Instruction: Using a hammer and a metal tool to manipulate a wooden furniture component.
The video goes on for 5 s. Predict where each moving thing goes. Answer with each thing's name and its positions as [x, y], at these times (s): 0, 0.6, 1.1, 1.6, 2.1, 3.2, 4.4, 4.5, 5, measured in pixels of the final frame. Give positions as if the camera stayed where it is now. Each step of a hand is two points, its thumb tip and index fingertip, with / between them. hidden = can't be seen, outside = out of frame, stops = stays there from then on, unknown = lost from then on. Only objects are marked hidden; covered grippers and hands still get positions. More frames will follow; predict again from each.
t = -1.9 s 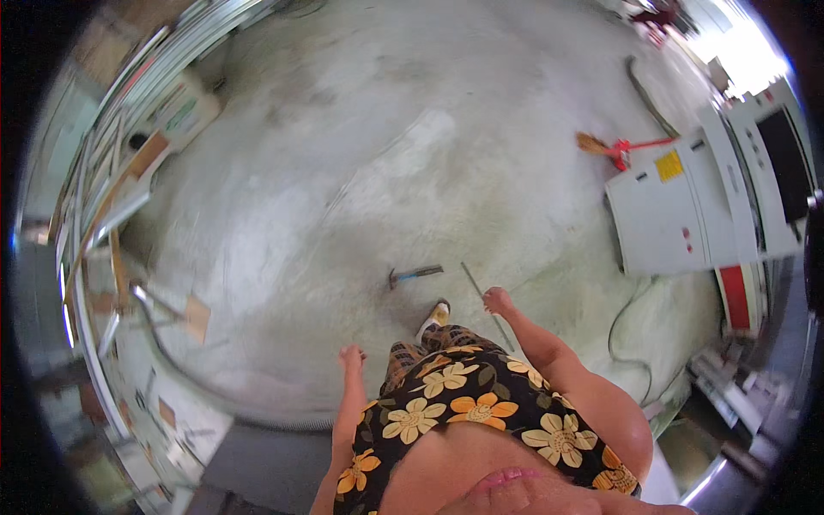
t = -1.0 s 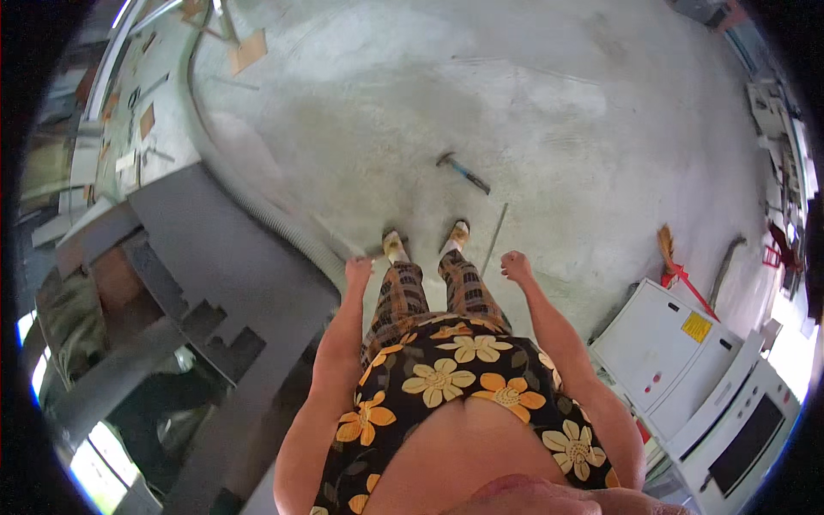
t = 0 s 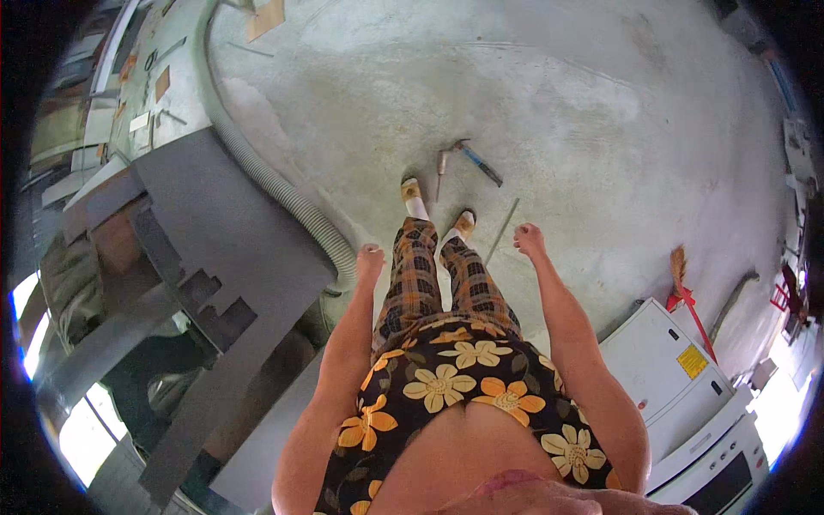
claw hammer with blue and black handle: [476, 160] [476, 160] [476, 160] [467, 166] [475, 180] [425, 74] [103, 110] [92, 112] [86, 79]
wooden-handled chisel: [440, 171] [440, 171] [440, 171] [442, 175] [369, 158] [249, 252] [95, 143] [93, 139] [95, 120]
left hand: [378, 251]/[377, 247] [429, 182]/[428, 179] [440, 185]/[441, 181] [455, 186]/[448, 180] [371, 162]/[369, 156] [272, 246]/[274, 257] [108, 136]/[111, 139] [104, 133]/[107, 136] [103, 115]/[105, 118]
right hand: [514, 229]/[514, 231] [489, 207]/[489, 209] [466, 183]/[469, 179] [466, 187]/[472, 185] [472, 198]/[475, 186] [427, 82]/[442, 77] [106, 109]/[109, 107] [95, 111]/[98, 109] [84, 84]/[87, 83]

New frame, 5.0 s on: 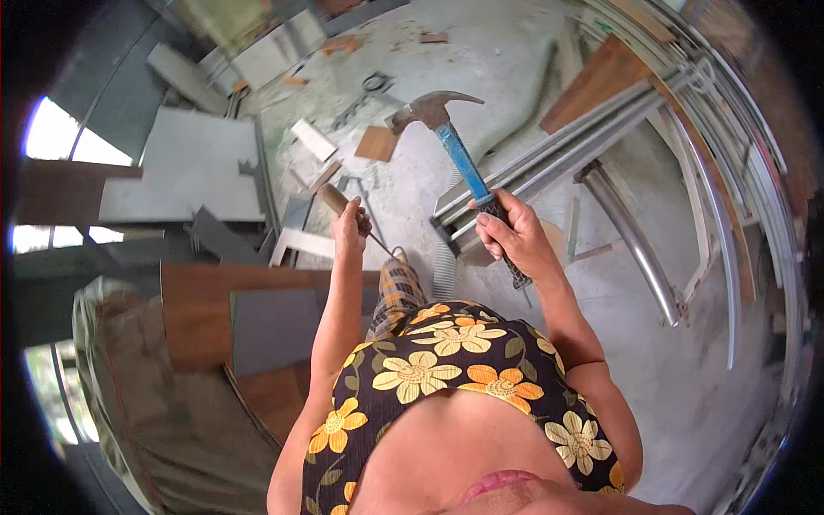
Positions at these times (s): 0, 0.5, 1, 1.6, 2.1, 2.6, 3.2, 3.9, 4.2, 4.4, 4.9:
claw hammer with blue and black handle: [470, 176] [488, 114] [489, 24] outside outside outside outside [320, 16] [303, 25] [287, 27] [280, 28]
wooden-handled chisel: [352, 218] [315, 192] [302, 177] [303, 140] [331, 133] [332, 47] [351, 39] [330, 34] [330, 39] [319, 36] [315, 9]
left hand: [356, 199]/[354, 207] [316, 176]/[315, 185] [303, 164]/[303, 172] [306, 132]/[306, 137] [331, 127]/[331, 133] [336, 43]/[332, 49] [354, 34]/[353, 41] [332, 25]/[333, 35] [329, 32]/[330, 41] [318, 30]/[320, 36] [310, 5]/[316, 8]
right hand: [478, 218]/[472, 209] [456, 143]/[458, 135] [433, 33]/[440, 27] outside outside outside outside [323, 11]/[324, 12] [304, 19]/[303, 22] [290, 20]/[291, 22] [282, 22]/[282, 23]

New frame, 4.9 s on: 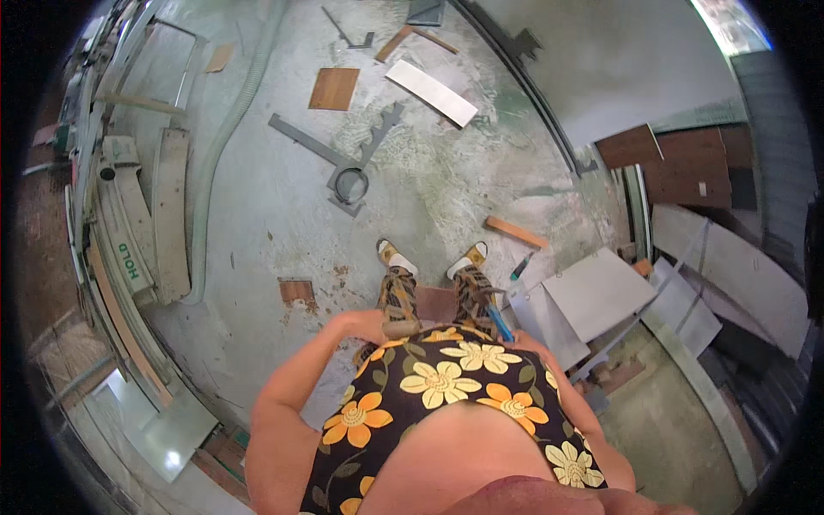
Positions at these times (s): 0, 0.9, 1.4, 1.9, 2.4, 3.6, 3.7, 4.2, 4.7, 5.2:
claw hammer with blue and black handle: [502, 327] [451, 323] [457, 264] [444, 210] [447, 194] [449, 181] [450, 181] [443, 202] [440, 215] [443, 213]
wooden-handled chisel: [373, 330] [368, 324] [386, 252] [393, 232] [386, 244] [392, 241] [392, 243] [398, 235] [400, 228] [395, 223]
left hand: [383, 350]/[376, 339] [368, 338]/[364, 331] [394, 259]/[393, 254] [400, 238]/[402, 234] [391, 253]/[394, 247] [397, 250]/[399, 247] [397, 251]/[399, 247] [404, 243]/[405, 240] [410, 233]/[410, 228] [403, 227]/[406, 223]
right hand: [496, 345]/[498, 347] [442, 338]/[446, 342] [447, 274]/[450, 281] [440, 218]/[443, 220] [446, 203]/[448, 203] [454, 185]/[456, 184] [454, 184]/[456, 183] [452, 199]/[457, 196] [449, 215]/[456, 213] [448, 219]/[454, 213]

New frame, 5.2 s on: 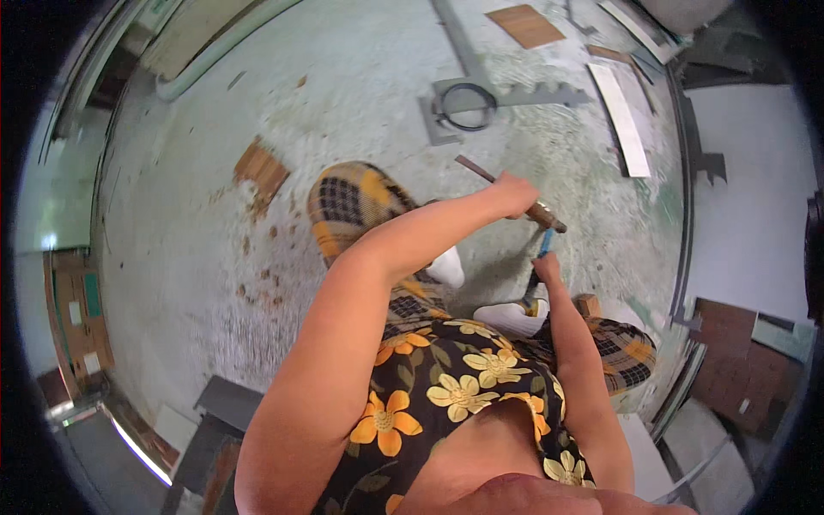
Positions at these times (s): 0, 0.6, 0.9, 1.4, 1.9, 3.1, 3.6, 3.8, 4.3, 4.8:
wooden-handled chisel: [515, 196] [530, 202] [547, 202] [548, 194] [550, 193] [557, 202] [557, 204] [556, 209] [563, 208] [595, 212]
coiled dark edging strip: [467, 106] [467, 106] [467, 106] [466, 111] [358, 131] stops
grey notched L-shaped wooden panel: [482, 88] [482, 88] [482, 88] [482, 88] [482, 88] [500, 148] [492, 151] [490, 155] [486, 147] [517, 122]
left hand: [521, 211]/[528, 209] [532, 214]/[537, 212] [528, 176]/[538, 164] [460, 138]/[461, 136] [425, 123]/[418, 107] [480, 124]/[456, 121] [480, 108]/[452, 115] [479, 111]/[449, 119] [478, 78]/[458, 90] [544, 76]/[536, 69]
right hand: [537, 260]/[547, 260] [558, 215]/[540, 216] [563, 215]/[553, 218] [567, 213]/[556, 215] [566, 211]/[557, 212] [571, 213]/[567, 216] [568, 218]/[569, 220] [566, 221]/[567, 222] [572, 214]/[573, 216] [603, 217]/[604, 219]

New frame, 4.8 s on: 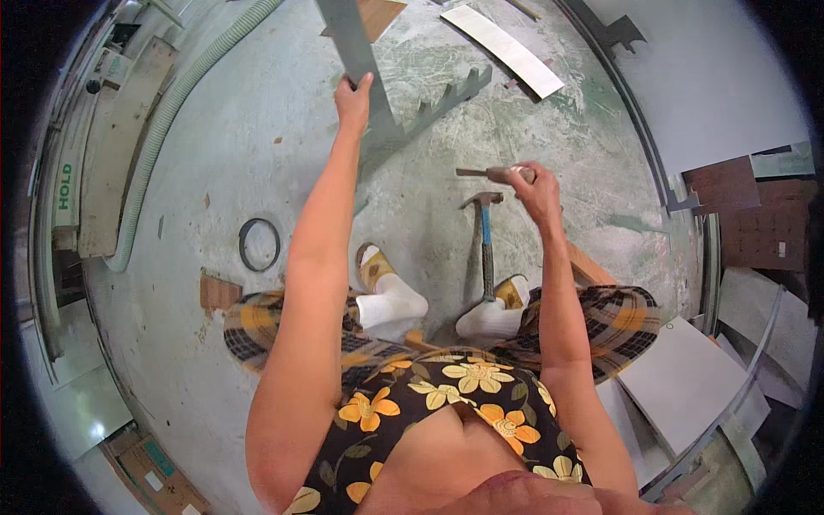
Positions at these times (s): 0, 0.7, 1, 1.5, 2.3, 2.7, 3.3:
wooden-handled chisel: [500, 174] [537, 180] [536, 181] [526, 182] [563, 186] [562, 183] [516, 165]
grey notched L-shaped wooden panel: [381, 133] [410, 170] [411, 170] [413, 175] [416, 185] stops
left hand: [370, 76]/[362, 74] [419, 122]/[404, 111] [417, 125]/[401, 114] [418, 135]/[405, 122] [424, 150]/[419, 136] [427, 150]/[421, 138] [433, 162]/[428, 143]
right hand: [509, 175]/[515, 173] [556, 178]/[557, 176] [556, 178]/[556, 177] [543, 179]/[544, 175] [592, 186]/[588, 186] [597, 186]/[592, 186] [546, 157]/[545, 164]

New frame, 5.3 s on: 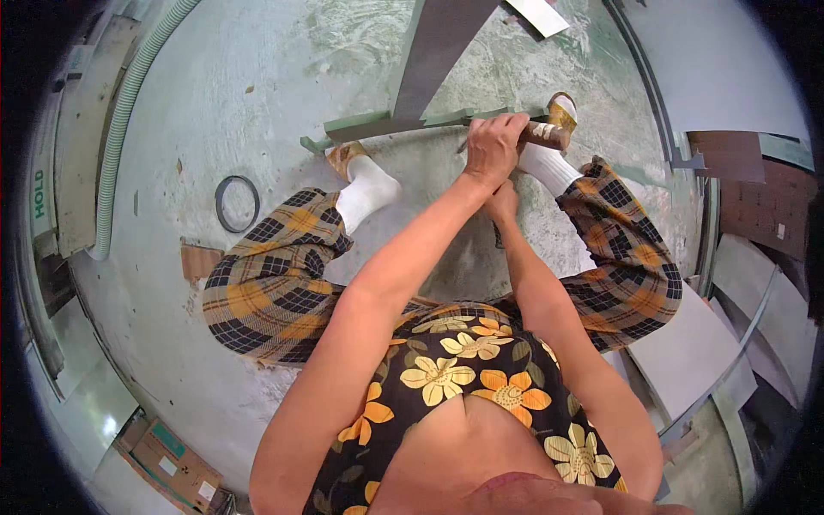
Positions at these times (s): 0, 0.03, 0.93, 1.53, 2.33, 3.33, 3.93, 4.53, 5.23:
claw hammer with blue and black handle: [496, 193] [496, 193] [564, 158] [617, 167] [592, 165] [572, 172] [604, 171] [601, 174] [591, 173]
wooden-handled chisel: [509, 129] [508, 128] [481, 88] [502, 101] [504, 103] [478, 111] [515, 108] [514, 104] [511, 101]
left hand: [519, 133]/[524, 120] [519, 134]/[522, 119] [500, 102]/[491, 78] [518, 109]/[517, 86] [513, 107]/[515, 87] [485, 114]/[490, 95] [526, 112]/[527, 94] [526, 112]/[525, 87] [523, 109]/[520, 83]
right hand: [482, 188]/[496, 185] [484, 186]/[497, 184] [557, 152]/[542, 148] [603, 167]/[606, 138] [587, 167]/[581, 150] [567, 171]/[562, 152] [600, 172]/[591, 158] [600, 179]/[596, 159] [589, 178]/[587, 157]

